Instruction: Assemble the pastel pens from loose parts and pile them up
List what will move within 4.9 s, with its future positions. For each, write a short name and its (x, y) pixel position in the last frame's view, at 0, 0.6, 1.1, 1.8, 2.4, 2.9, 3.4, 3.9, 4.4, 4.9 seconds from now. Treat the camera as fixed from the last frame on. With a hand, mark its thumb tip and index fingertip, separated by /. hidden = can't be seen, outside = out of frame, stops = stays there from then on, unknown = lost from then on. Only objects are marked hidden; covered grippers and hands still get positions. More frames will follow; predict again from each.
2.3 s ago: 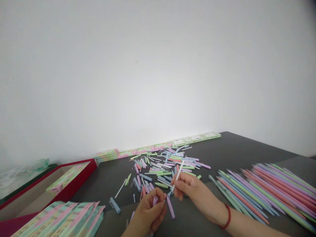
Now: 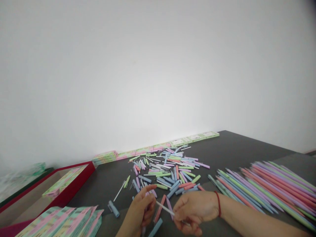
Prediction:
white pen refill: (165, 209) (173, 209) (167, 207) (150, 182) (166, 197) (165, 198) (161, 195) (167, 203) (165, 198) (164, 198)
purple tapered pen front barrel: hidden hidden hidden hidden (184, 186) (182, 185) (180, 207) (185, 214) stops
left hand: (156, 194)/(157, 188) (162, 220)/(172, 212) (169, 208)/(170, 221) (151, 189)/(151, 202) (164, 201)/(161, 217) (162, 201)/(159, 216) (160, 199)/(159, 212) (164, 204)/(165, 217) (160, 202)/(163, 214) (159, 202)/(160, 214)
right hand: (176, 219)/(180, 230) (187, 203)/(187, 218) unknown

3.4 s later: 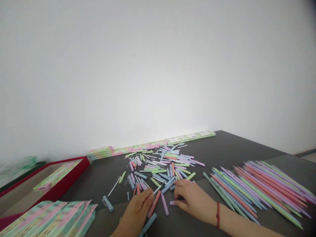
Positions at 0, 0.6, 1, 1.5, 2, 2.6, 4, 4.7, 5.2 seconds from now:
white pen refill: (156, 191) (162, 199) (160, 194) (159, 194) (164, 203) (164, 205) (155, 190) (158, 190) (156, 188)
purple tapered pen front barrel: (174, 203) (179, 209) (179, 209) (179, 209) (179, 209) hidden hidden (170, 179) (176, 180)
left hand: (155, 194)/(153, 207) (159, 200)/(159, 212) (155, 198)/(157, 209) (154, 198)/(154, 209) (159, 206)/(158, 214) (160, 207)/(157, 217) (154, 195)/(152, 207) (156, 194)/(153, 206) (154, 192)/(151, 204)
right hand: (177, 203)/(177, 202) (172, 197)/(172, 198) (174, 194)/(173, 196) (173, 197)/(172, 195) (184, 199)/(182, 200) (183, 201)/(180, 201) unknown

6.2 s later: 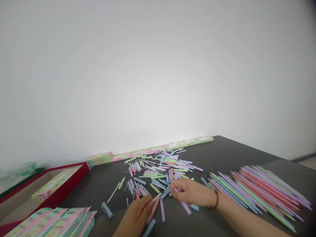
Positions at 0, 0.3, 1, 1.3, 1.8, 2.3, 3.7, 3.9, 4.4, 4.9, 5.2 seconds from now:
white pen refill: (156, 197) (161, 211) (164, 218) (166, 221) (166, 223) (160, 204) (157, 202) (157, 202) (163, 197) (173, 198) (174, 200)
purple tapered pen front barrel: (186, 207) (197, 220) (201, 227) (200, 229) (198, 229) (177, 197) (169, 193) (169, 193) (173, 177) (180, 174) (182, 167)
small metal pen spring: (171, 210) (171, 208) (174, 217) (175, 221) (175, 223) (167, 200) hidden hidden hidden hidden hidden
left hand: (154, 201)/(150, 215) (157, 212)/(152, 227) (160, 219)/(154, 234) (160, 222)/(157, 236) (161, 224)/outside (159, 207)/(153, 222) (155, 206)/(152, 218) (155, 203)/(151, 219) (163, 202)/(163, 221) (171, 207)/(176, 227) (173, 210)/(178, 230)
right hand: (178, 198)/(175, 198) (186, 216)/(183, 216) (190, 226)/(186, 226) (189, 229)/(186, 228) (187, 228)/(183, 229) (170, 188)/(171, 190) (171, 196)/(169, 197) (172, 195)/(169, 197) (171, 175)/(171, 181) (176, 174)/(177, 178) (182, 163)/(180, 171)

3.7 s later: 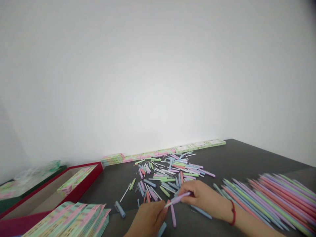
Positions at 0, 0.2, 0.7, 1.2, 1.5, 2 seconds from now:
white pen refill: (168, 205) (168, 205) (175, 200) (185, 202) (186, 204) (173, 194)
purple tapered pen front barrel: (181, 197) (181, 197) (184, 180) (191, 177) (194, 171) (190, 179)
left hand: (167, 208)/(163, 221) (166, 206)/(162, 221) (175, 205)/(175, 224) (183, 211)/(189, 232) (185, 214)/(191, 235) (176, 202)/(180, 219)
right hand: (183, 200)/(180, 200) (184, 199)/(181, 200) (182, 178)/(183, 184) (188, 178)/(189, 182) (193, 166)/(192, 174) (189, 179)/(191, 181)

